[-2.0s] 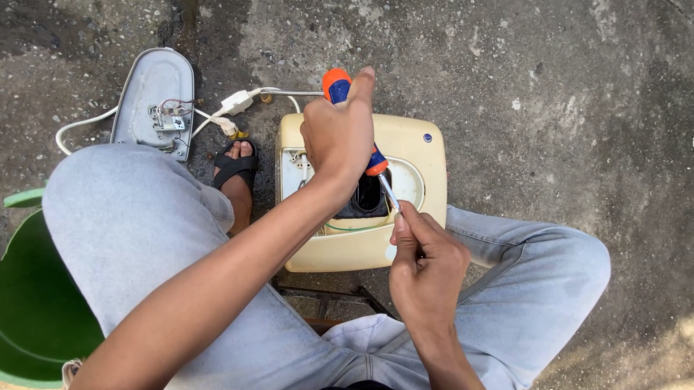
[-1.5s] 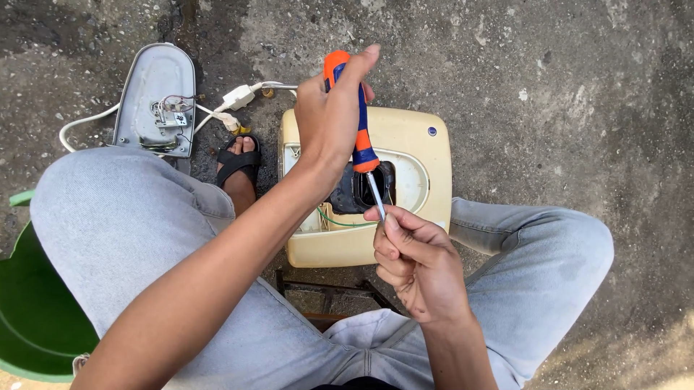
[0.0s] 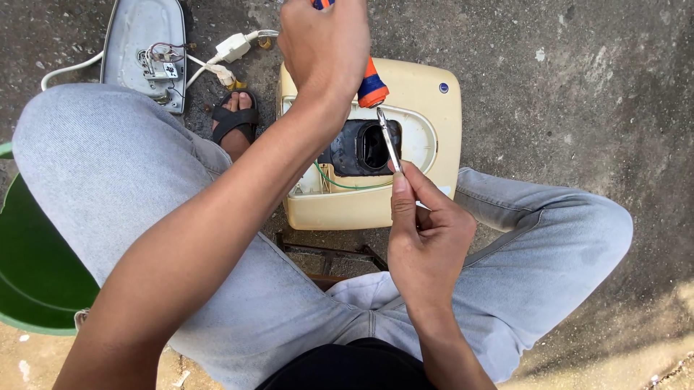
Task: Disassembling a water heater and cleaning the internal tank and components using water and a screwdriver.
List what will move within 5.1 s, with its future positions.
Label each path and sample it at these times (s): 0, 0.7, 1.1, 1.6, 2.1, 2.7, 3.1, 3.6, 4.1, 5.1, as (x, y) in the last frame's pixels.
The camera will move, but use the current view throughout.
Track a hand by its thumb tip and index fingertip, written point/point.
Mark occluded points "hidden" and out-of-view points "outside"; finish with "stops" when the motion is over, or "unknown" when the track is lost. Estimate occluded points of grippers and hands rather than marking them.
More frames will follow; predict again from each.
orange and blue screwdriver handle: (358, 60) (360, 62) (354, 50) (351, 60) (363, 68) (438, 191) (421, 239) (406, 229) (403, 228) (399, 220)
metal screwdriver shaft: (389, 143) (383, 138) (384, 139) (378, 141) (380, 142) (434, 156) (417, 175) (399, 176) (399, 173) (395, 163)
left hand: outside/(348, 29) outside/(351, 33) outside/(359, 43) (365, 22)/(360, 65) (375, 29)/(363, 74) (441, 223)/(462, 192) (377, 191)/(375, 185) (385, 181)/(383, 179) (390, 184)/(387, 182) (354, 154)/(363, 117)
right hand: (397, 184)/(400, 163) (388, 167)/(378, 150) (392, 165)/(391, 142) (379, 159)/(372, 144) (381, 156)/(379, 143) (453, 163)/(422, 162) (411, 201)/(418, 185) (399, 200)/(406, 185) (398, 197)/(400, 179) (392, 193)/(401, 176)

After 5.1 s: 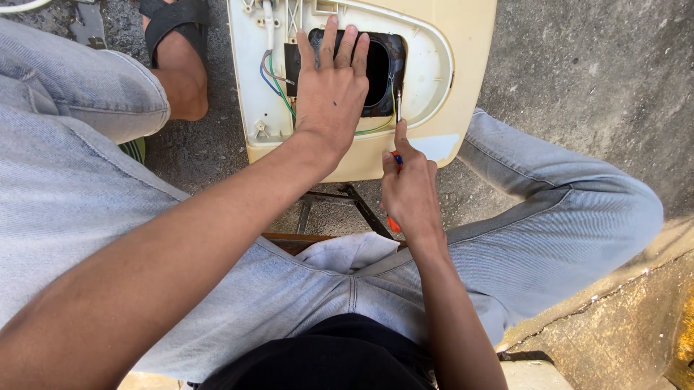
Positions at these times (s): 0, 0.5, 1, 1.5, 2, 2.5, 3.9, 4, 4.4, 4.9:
orange and blue screwdriver handle: (396, 193) (407, 201) (419, 195) (399, 203) (407, 201) (402, 191) (415, 195) (409, 198) (406, 184) (396, 197)
metal screwdriver shaft: (399, 114) (396, 122) (401, 121) (393, 123) (400, 126) (401, 109) (405, 120) (403, 120) (403, 99) (400, 114)
left hand: (342, 90)/(358, 34) (336, 93)/(356, 34) (340, 94)/(358, 34) (338, 92)/(357, 32) (342, 98)/(357, 37) (352, 113)/(359, 31) (348, 123)/(354, 40) (350, 122)/(354, 39) (350, 122)/(352, 40) (357, 124)/(359, 44)
right hand: (392, 158)/(404, 132) (394, 165)/(404, 140) (400, 160)/(408, 136) (387, 163)/(396, 140) (397, 164)/(403, 143) (397, 158)/(406, 124) (405, 162)/(409, 135) (402, 163)/(407, 130) (400, 149)/(406, 117) (394, 160)/(404, 127)

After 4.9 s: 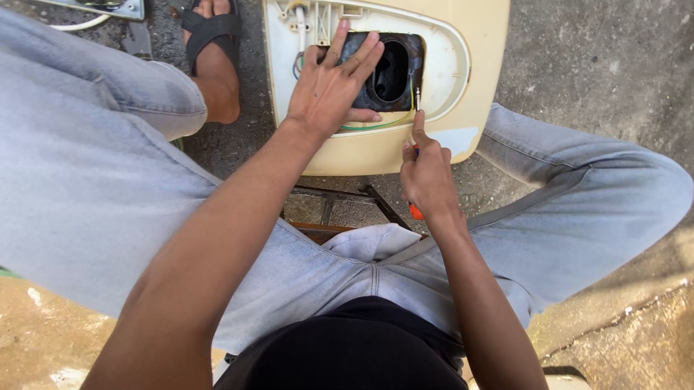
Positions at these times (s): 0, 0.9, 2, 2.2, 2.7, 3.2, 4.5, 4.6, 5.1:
metal screwdriver shaft: (419, 104) (401, 103) (400, 107) (408, 115) (413, 128) (422, 122) stops
white printed plastic cup: hidden (157, 175) (82, 131) (47, 134) (68, 40) outside (411, 4) (413, 7) (420, 6)
left hand: (378, 118)/(379, 43) (130, 178)/(127, 169) (106, 136)/(54, 126) (18, 141)/(20, 145) unknown
right hand: (413, 148)/(423, 117) (397, 149)/(412, 117) (392, 150)/(407, 121) (400, 158)/(412, 126) (406, 163)/(416, 136) (416, 164)/(422, 136) (419, 156)/(421, 139) stops

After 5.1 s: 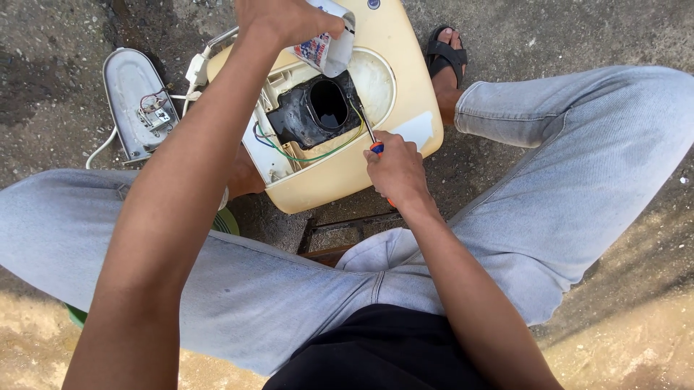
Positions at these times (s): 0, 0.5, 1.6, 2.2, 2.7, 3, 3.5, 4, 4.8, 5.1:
orange and blue screwdriver handle: (385, 173) (380, 181) hidden (389, 153) (402, 175) (407, 182) (405, 180) (403, 177) (409, 167) (407, 171)
metal screwdriver shaft: (368, 124) (362, 128) (369, 127) (365, 108) (364, 118) (369, 125) (367, 117) (379, 114) stops
white printed plastic cup: (325, 41) (326, 41) outside hidden hidden hidden hidden hidden hidden hidden
left hand: (337, 30)/(303, 12) (339, 40)/(314, 4) (314, 15)/outside unknown
right hand: (372, 156)/(377, 139) (367, 161)/(371, 146) (380, 168)/(379, 137) (372, 144)/(377, 119) (380, 149)/(380, 126) (384, 153)/(387, 131) (380, 158)/(381, 127) (390, 153)/(389, 122) (398, 160)/(391, 127) (394, 154)/(390, 121)

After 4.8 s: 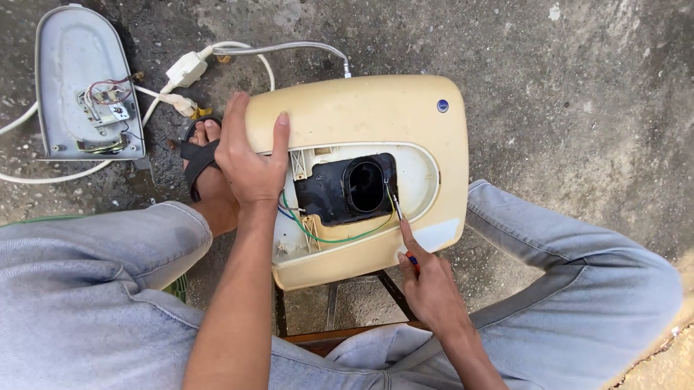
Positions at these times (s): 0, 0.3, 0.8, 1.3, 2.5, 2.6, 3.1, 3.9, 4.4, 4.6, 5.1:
metal screwdriver shaft: (398, 212) (400, 211) (401, 191) (404, 214) (400, 205) (400, 190) (399, 189) (397, 194) (399, 198) (398, 191) (391, 192)
right hand: (406, 264)/(402, 223) (404, 257)/(403, 218) (407, 244)/(408, 208) (406, 263)/(410, 225) (403, 248)/(404, 208) (406, 239)/(408, 201) (405, 235)/(405, 198) (400, 242)/(402, 204) (402, 242)/(405, 206) (403, 240)/(404, 201) (398, 244)/(400, 204)

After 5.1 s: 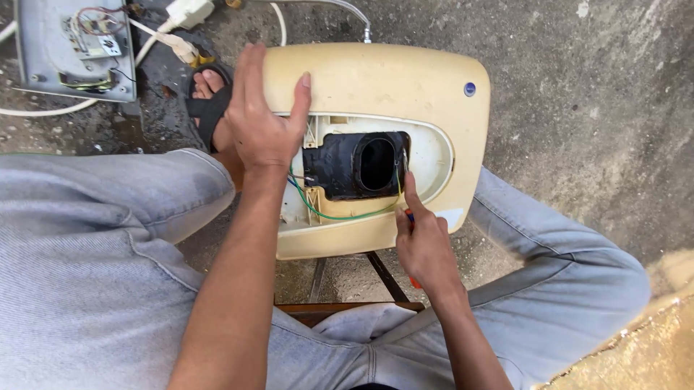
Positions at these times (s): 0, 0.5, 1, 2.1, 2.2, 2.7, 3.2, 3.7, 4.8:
orange and blue screwdriver handle: (413, 249) (416, 263) (407, 258) (405, 269) (408, 270) (410, 271) (411, 273) (407, 273) (415, 268)
metal screwdriver shaft: (407, 168) (408, 179) (403, 181) (401, 188) (404, 189) (403, 190) (400, 191) (403, 194) (405, 187)
right hand: (408, 221)/(413, 182) (406, 231)/(411, 191) (398, 231)/(406, 188) (394, 231)/(404, 195) (396, 230)/(405, 194) (396, 232)/(406, 195) (395, 237)/(404, 198) (396, 239)/(403, 200) (404, 234)/(410, 196)

